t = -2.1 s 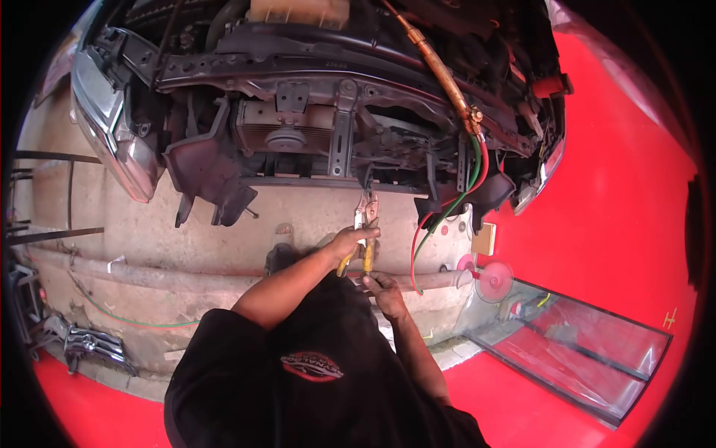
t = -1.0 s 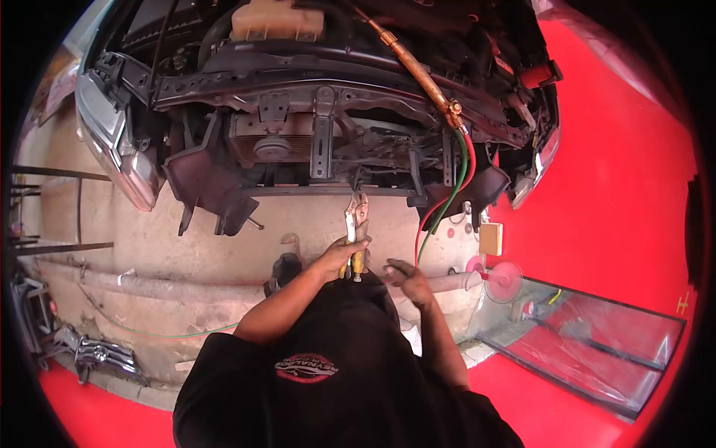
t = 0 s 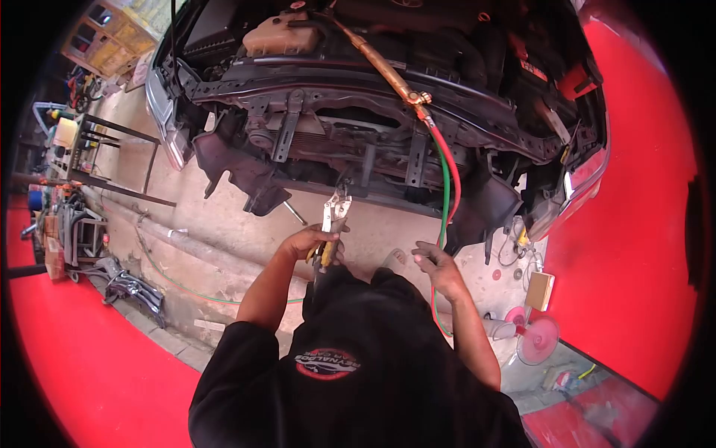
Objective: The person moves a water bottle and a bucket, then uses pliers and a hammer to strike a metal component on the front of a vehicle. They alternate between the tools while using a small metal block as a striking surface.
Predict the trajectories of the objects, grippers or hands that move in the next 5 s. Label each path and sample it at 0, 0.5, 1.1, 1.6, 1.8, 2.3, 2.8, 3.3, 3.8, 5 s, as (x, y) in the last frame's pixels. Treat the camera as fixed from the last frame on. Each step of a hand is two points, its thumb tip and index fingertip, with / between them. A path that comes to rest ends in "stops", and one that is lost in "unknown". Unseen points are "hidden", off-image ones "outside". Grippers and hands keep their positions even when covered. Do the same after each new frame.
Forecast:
yellow-handled locking pliers: (332, 227) (318, 223) (293, 202) (295, 200) (294, 192) (298, 203) (294, 204) (311, 220) (325, 221) (340, 220)
left hand: (337, 237)/(347, 233) (316, 236)/(316, 241) (288, 214)/(284, 215) (289, 216)/(282, 216) (287, 210)/(283, 209) (294, 213)/(291, 218) (288, 214)/(285, 204) (290, 228)/(298, 220) (314, 257)/(315, 206) (348, 233)/(332, 225)
right hand: (415, 256)/(417, 244) (338, 206)/(326, 208) (322, 204)/(308, 193) (330, 199)/(312, 191) (326, 198)/(306, 186) (338, 209)/(315, 198) (319, 200)/(308, 197) (312, 213)/(314, 211) (326, 212)/(329, 215) (338, 227)/(343, 222)

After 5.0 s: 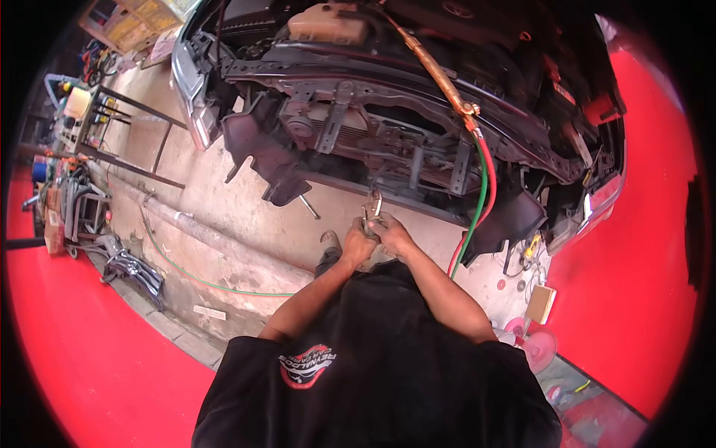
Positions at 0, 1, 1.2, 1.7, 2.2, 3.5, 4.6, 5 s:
yellow-handled locking pliers: (370, 218) (374, 225) (374, 224) (375, 226) (376, 227) (379, 231) (386, 230) (380, 226)
left hand: (377, 232)/(361, 222) (385, 237)/(365, 227) (387, 235)/(367, 227) (388, 235)/(368, 226) (382, 238)/(366, 227) (362, 231)/(378, 231) (373, 231)/(387, 227) (369, 222)/(371, 227)
right hand: (369, 225)/(373, 220) (375, 271)/(373, 257) (371, 270)/(372, 257) (372, 271)/(374, 256) (370, 271)/(371, 257) (371, 270)/(380, 256) (376, 273)/(376, 271) (384, 248)/(392, 244)

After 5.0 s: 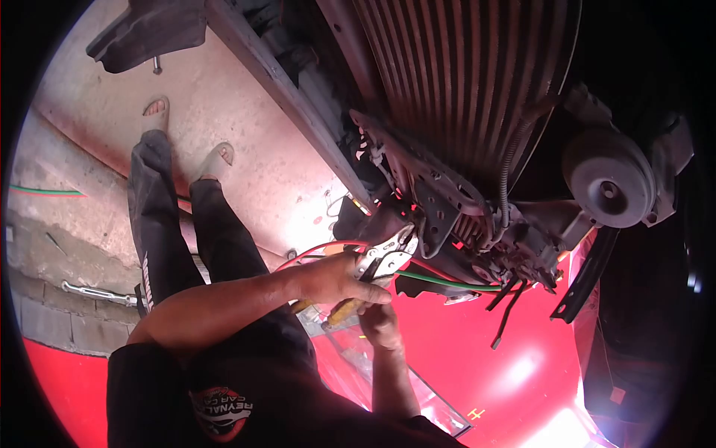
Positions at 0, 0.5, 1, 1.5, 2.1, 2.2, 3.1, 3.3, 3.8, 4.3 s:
yellow-handled locking pliers: (367, 272) (367, 265) (380, 269) (375, 273) (363, 272) (363, 267) (279, 277) (275, 306) (229, 259) (339, 273)
left hand: (388, 299)/(375, 295) (376, 295)/(381, 275) (389, 300)/(393, 271) (390, 305)/(380, 267) (377, 284)/(361, 266) (375, 282)/(362, 259) (286, 300)/(282, 275) (290, 325)/(287, 294) (244, 281)/(245, 248) (358, 293)/(330, 280)
right hand: (366, 316)/(355, 288) (386, 272)/(370, 251) (391, 287)/(356, 256) (394, 289)/(364, 277) (383, 258)/(362, 225) (380, 254)/(353, 230) (420, 266)/(403, 236) (436, 268)/(417, 242) (444, 269)/(407, 222) (386, 294)/(376, 262)

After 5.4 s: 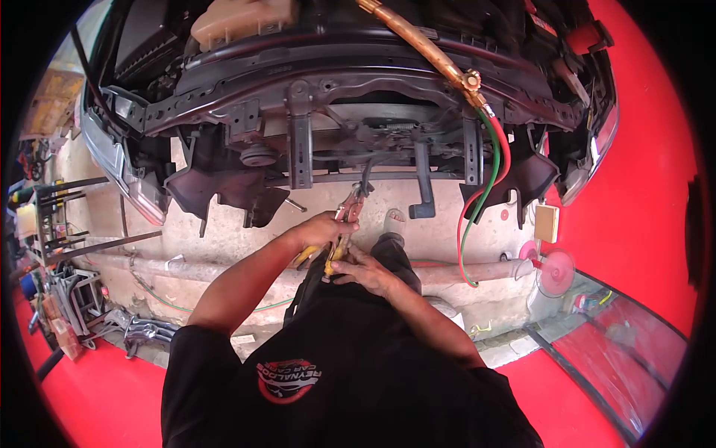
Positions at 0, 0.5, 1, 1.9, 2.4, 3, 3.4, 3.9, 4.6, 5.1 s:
yellow-handled locking pliers: (342, 226) (349, 232) (340, 229) (337, 205) (345, 194) (346, 198) (354, 209) (351, 193) (355, 191) (374, 227)
left hand: (357, 228)/(356, 221) (360, 233)/(365, 235) (352, 230)/(357, 231) (341, 215)/(332, 188) (347, 200)/(334, 174) (351, 204)/(339, 179) (358, 220)/(340, 196) (353, 200)/(342, 175) (356, 195)/(345, 172) (379, 217)/(358, 212)
right hand: (335, 262)/(332, 245) (334, 256)/(348, 247) (318, 256)/(333, 250) (371, 194)/(370, 185) (371, 194)/(372, 185) (372, 194)/(369, 185) (374, 194)/(370, 187) (373, 194)/(372, 188) (368, 226)/(373, 208) (404, 270)/(393, 238)

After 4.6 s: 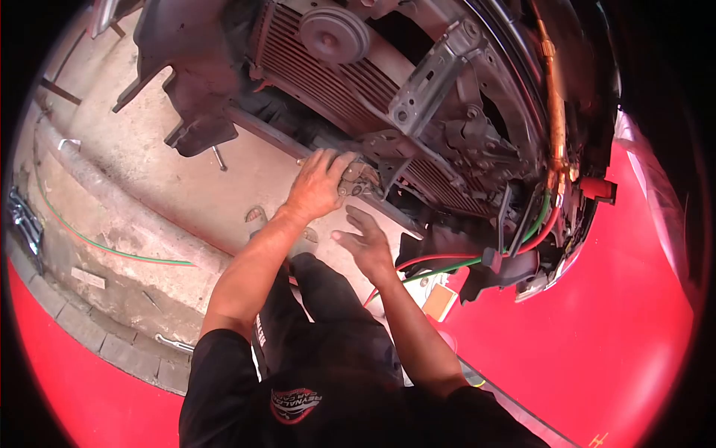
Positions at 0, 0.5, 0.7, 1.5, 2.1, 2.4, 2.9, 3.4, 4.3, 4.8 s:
yellow-handled locking pliers: (345, 181) (347, 238) (357, 245) (345, 214) (333, 201) (330, 212) (328, 209) (323, 207) (343, 222) (350, 224)
left hand: (340, 187)/(353, 153) (359, 229)/(337, 209) (358, 220)/(337, 205) (363, 205)/(347, 191) (352, 206)/(339, 182) (341, 217)/(332, 196) (348, 200)/(331, 194) (359, 201)/(342, 201) (354, 243)/(332, 225) (366, 248)/(343, 237)
right hand: (335, 233)/(347, 213) (357, 307)/(349, 260) (379, 293)/(356, 248) (349, 262)/(358, 212) (337, 218)/(341, 194) (327, 241)/(322, 218) (323, 226)/(322, 210) (317, 219)/(321, 203) (396, 195)/(360, 190) (396, 190)/(358, 197)

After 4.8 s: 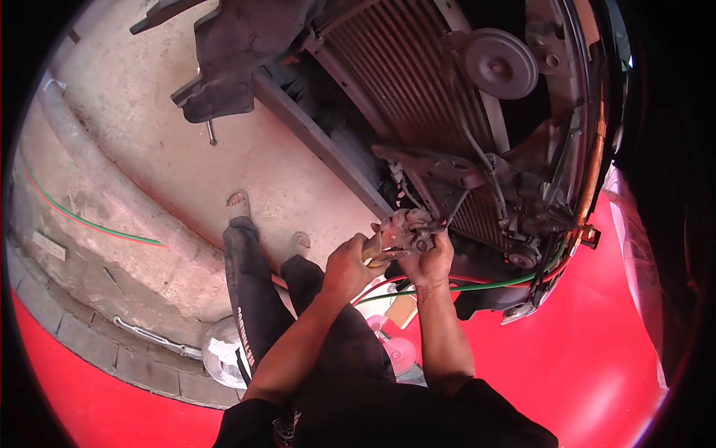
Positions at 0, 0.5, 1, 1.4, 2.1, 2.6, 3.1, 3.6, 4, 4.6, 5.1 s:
yellow-handled locking pliers: (386, 241) (397, 251) (391, 259) stops
left hand: (388, 265)/(365, 249) (395, 269)/(376, 252) (334, 319)/(299, 289) (346, 315)/(320, 280) (279, 259)/(262, 220) (297, 264)/(290, 259) (341, 325)/(325, 302) (394, 339)/(390, 319) (417, 324)/(415, 304) (330, 303)/(314, 283) (377, 286)/(349, 253)
right hand: (447, 216)/(411, 217) (441, 218)/(395, 223) (426, 322)/(409, 311) (405, 320)/(396, 313) (390, 347)/(381, 343) (388, 347)/(379, 342) (391, 347)/(381, 343) (409, 347)/(399, 344) (379, 359)/(369, 358) (409, 349)/(399, 345) (403, 357)/(394, 355)

